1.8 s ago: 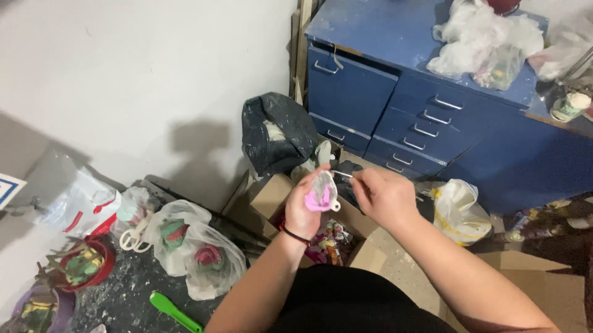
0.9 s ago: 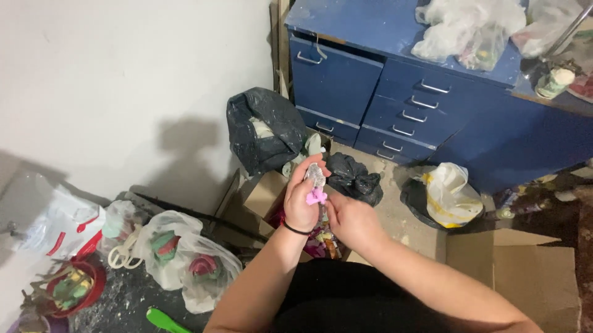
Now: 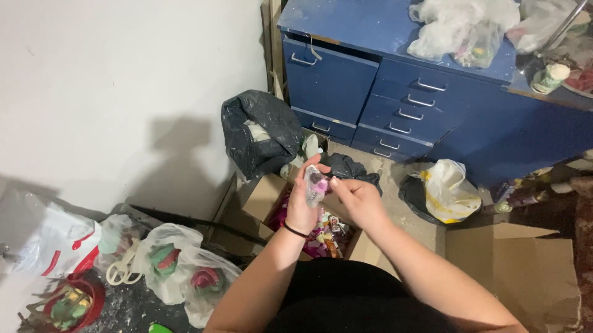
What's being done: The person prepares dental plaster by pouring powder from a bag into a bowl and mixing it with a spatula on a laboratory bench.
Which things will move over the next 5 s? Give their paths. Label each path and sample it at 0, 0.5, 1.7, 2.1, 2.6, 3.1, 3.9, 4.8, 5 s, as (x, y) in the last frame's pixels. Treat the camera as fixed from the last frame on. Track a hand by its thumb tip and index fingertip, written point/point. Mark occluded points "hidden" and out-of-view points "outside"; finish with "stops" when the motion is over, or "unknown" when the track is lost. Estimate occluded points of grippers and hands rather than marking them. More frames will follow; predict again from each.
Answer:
perforated metal upper impression tray: (314, 185) (314, 178) (313, 182) (309, 179) (303, 176) (316, 187) (327, 196) (339, 191) (341, 202)
thin metal knife: (330, 179) (330, 188) (327, 190) (319, 202) (320, 196) (328, 187) (342, 196) (362, 213) (375, 192)
left hand: (294, 177)/(316, 159) (314, 174)/(324, 163) (305, 180)/(318, 156) (299, 177)/(315, 154) (289, 177)/(304, 148) (304, 173)/(333, 165) (330, 179)/(341, 186) (333, 176)/(344, 175) (328, 182)/(348, 187)
right hand: (333, 183)/(339, 202) (338, 200)/(340, 192) (338, 202)/(338, 196) (321, 217)/(330, 219) (326, 209)/(331, 207) (336, 198)/(338, 195) (348, 209)/(347, 207) (374, 218)/(376, 215) (386, 201)/(386, 193)

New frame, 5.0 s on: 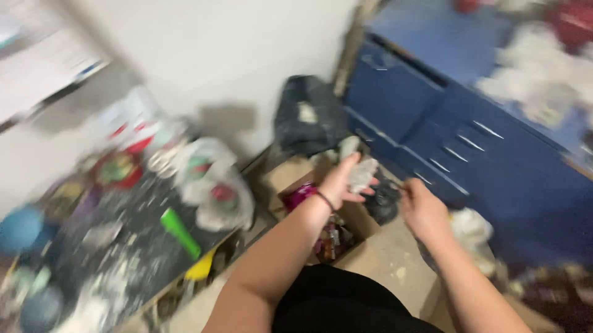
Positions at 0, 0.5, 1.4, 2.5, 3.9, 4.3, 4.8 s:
perforated metal upper impression tray: (362, 175) (222, 233) (82, 288) (89, 275) (59, 273) stops
thin metal knife: (395, 184) (357, 212) (142, 251) (157, 222) hidden hidden hidden
left hand: (358, 153)/(373, 170) (234, 235)/(231, 226) outside/(96, 330) (117, 299)/(119, 290) outside/(81, 326) outside outside
right hand: (402, 194)/(404, 189) (356, 226)/(364, 218) (157, 255)/(151, 250) (170, 233)/(169, 223) (103, 184)/(119, 178) (53, 189)/(51, 186) (50, 216)/(71, 199)

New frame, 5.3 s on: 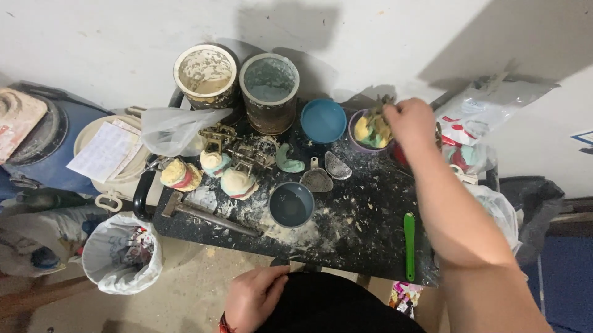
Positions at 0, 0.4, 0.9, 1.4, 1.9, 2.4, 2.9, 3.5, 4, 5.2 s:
brass articulator with yellow and green dental cast: (374, 128) (384, 116) (393, 113) (376, 128) (364, 127) (368, 130) stops
left hand: (285, 277)/(287, 267) (282, 279)/(285, 269) (284, 279)/(287, 270) (286, 275)/(288, 263) (290, 275)/(294, 268) (298, 271)/(304, 264) (385, 315)/(387, 313) outside outside outside
right hand: (386, 106)/(389, 126) (402, 85)/(409, 106) (409, 85)/(413, 90) (377, 110)/(387, 119) (364, 123)/(376, 131) (495, 168)/(495, 168) outside outside outside outside

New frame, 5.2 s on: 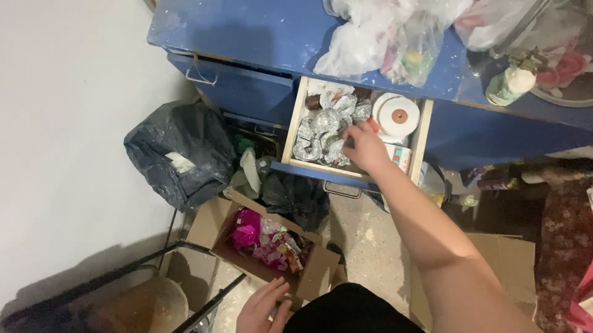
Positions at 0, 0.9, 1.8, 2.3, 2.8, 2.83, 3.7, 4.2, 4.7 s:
U-shaped metal impression tray: (339, 151) (311, 233) outside outside outside outside hidden hidden hidden
silver metal impression tray: hidden hidden hidden hidden hidden hidden (370, 156) (356, 139) (355, 148)
left hand: (289, 302)/(288, 284) (296, 245)/(299, 244) outside outside outside outside (261, 315)/(238, 291) (268, 311)/(260, 290) (270, 310)/(265, 294)
right hand: (344, 151)/(343, 139) (336, 240)/(334, 239) outside outside outside outside (380, 149)/(373, 145) (368, 124)/(374, 127) (365, 132)/(358, 131)

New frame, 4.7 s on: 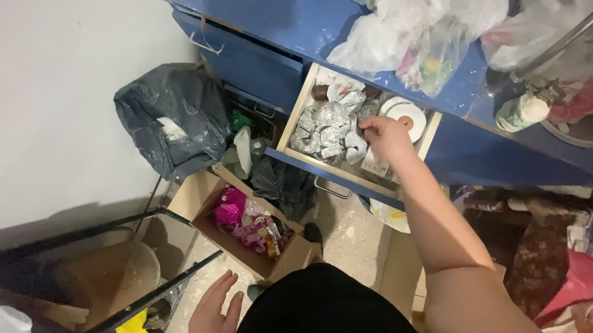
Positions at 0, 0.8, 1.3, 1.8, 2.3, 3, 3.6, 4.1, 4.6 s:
silver metal impression tray: hidden (337, 109) (340, 98) (345, 93) hidden hidden hidden hidden hidden
silver metal impression tray: hidden hidden hidden hidden hidden (351, 120) (360, 109) (362, 122) hidden
left hand: (241, 292)/(238, 275) (239, 296)/(235, 278) (240, 296)/(236, 277) (238, 303)/(236, 280) (238, 299)/(235, 279) (239, 295)/(237, 276) (238, 297)/(234, 276) (237, 298)/(234, 276) (238, 302)/(235, 280)
right hand: (367, 131)/(360, 128) (338, 122)/(345, 122) (333, 120)/(341, 115) (328, 131)/(318, 129) (359, 97)/(357, 95) (365, 127)/(345, 125) (370, 112)/(369, 119) (377, 129)/(371, 126) (342, 122)/(351, 107)

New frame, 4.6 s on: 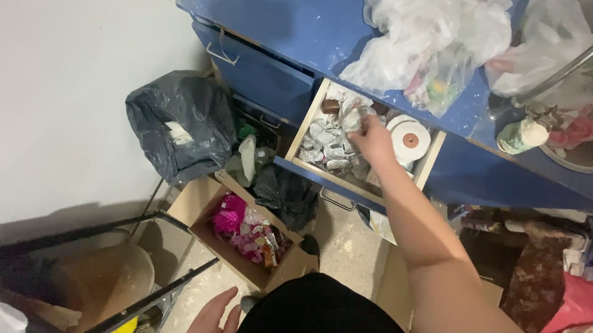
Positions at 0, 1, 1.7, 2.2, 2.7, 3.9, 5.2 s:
blue drawer with metal handle: (339, 191) (339, 191) (339, 191) (339, 191) (339, 191) (339, 191) (369, 132)
U-shaped metal impression tray: hidden hidden hidden (349, 161) (281, 228) (224, 294) (229, 269)
silver metal impression tray: (352, 121) (356, 125) (337, 135) (333, 141) hidden hidden hidden
left hand: (239, 309)/(237, 286) (241, 307)/(238, 288) (240, 307)/(239, 288) (242, 305)/(239, 288) (261, 261)/(250, 224) (220, 308)/(216, 315) (227, 282)/(222, 303)
right hand: (349, 136)/(359, 121) (368, 138)/(366, 136) (346, 147)/(344, 147) (352, 151)/(359, 153) (290, 235)/(298, 234) (226, 289)/(228, 292) (378, 137)/(372, 129)

